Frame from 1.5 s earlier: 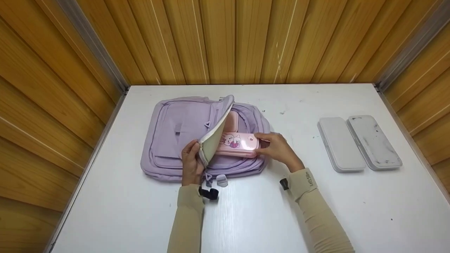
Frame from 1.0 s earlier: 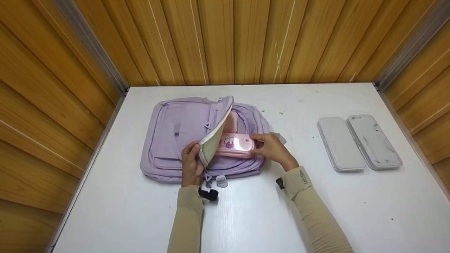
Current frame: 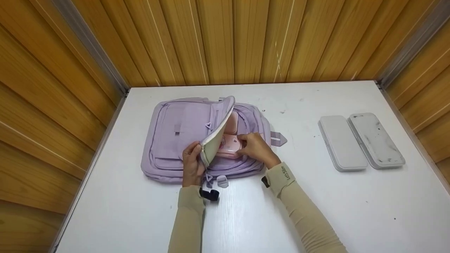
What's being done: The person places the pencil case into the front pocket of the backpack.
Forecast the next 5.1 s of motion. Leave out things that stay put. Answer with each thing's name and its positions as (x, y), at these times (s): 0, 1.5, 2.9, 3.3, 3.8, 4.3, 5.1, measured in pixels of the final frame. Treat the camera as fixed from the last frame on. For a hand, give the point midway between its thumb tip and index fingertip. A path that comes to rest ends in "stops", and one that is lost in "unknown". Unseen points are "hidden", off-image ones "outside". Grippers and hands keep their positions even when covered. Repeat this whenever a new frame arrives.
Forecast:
plain white pencil case: (343, 143) (343, 143) (343, 143) (343, 143) (341, 141) (341, 142) (326, 140)
right hand: (239, 151) (246, 139) (328, 139) (346, 147) (351, 155) (352, 159) (339, 155)

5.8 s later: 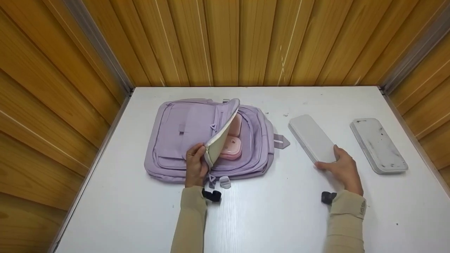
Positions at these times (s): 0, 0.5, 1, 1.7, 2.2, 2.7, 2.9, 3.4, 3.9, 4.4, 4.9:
plain white pencil case: (314, 141) (307, 137) (300, 131) (280, 127) (264, 128) (256, 129) (254, 128) (253, 126) (251, 124) stops
right hand: (329, 157) (324, 153) (320, 147) (303, 139) (288, 137) (278, 134) (277, 133) (273, 130) (268, 127) (265, 128) (272, 127)

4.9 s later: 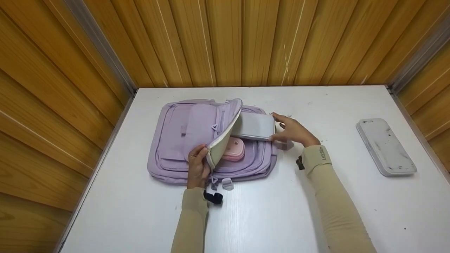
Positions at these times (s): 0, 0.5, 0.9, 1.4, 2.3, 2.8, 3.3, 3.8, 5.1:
plain white pencil case: (252, 126) (252, 127) (252, 127) (251, 126) (250, 124) (249, 123) (247, 122) (244, 122) (241, 124)
right hand: (275, 128) (276, 130) (275, 129) (273, 128) (269, 127) (266, 126) (262, 125) (257, 124) (253, 125)

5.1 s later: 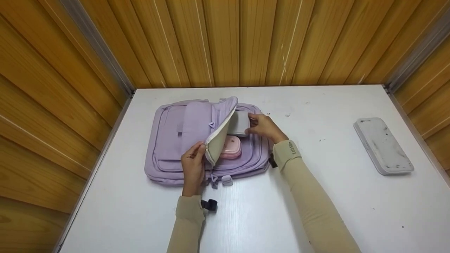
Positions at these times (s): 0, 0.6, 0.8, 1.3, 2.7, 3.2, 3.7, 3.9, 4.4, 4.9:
right hand: (251, 125) (248, 125) (246, 125) (241, 124) (287, 118) (337, 125) (373, 138) (385, 145) (396, 157) (399, 162)

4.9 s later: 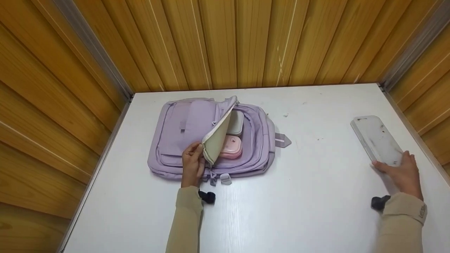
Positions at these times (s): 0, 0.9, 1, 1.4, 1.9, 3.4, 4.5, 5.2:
scuffed white pencil case: (378, 142) (359, 142) (354, 142) (345, 141) (331, 140) (314, 132) (284, 131) (263, 140)
right hand: (396, 158) (373, 159) (371, 158) (364, 157) (352, 153) (336, 144) (310, 140) (289, 144)

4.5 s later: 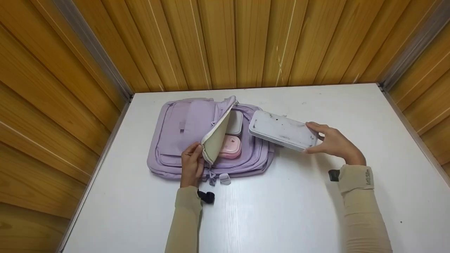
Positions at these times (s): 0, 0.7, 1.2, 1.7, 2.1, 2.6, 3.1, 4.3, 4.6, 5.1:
scuffed white pencil case: (283, 131) (261, 140) (254, 144) (249, 144) (245, 145) (243, 145) (241, 146) stops
right hand: (309, 140) (288, 144) (281, 146) (276, 147) (271, 148) (266, 147) (263, 149) (256, 147) (262, 148) (261, 149)

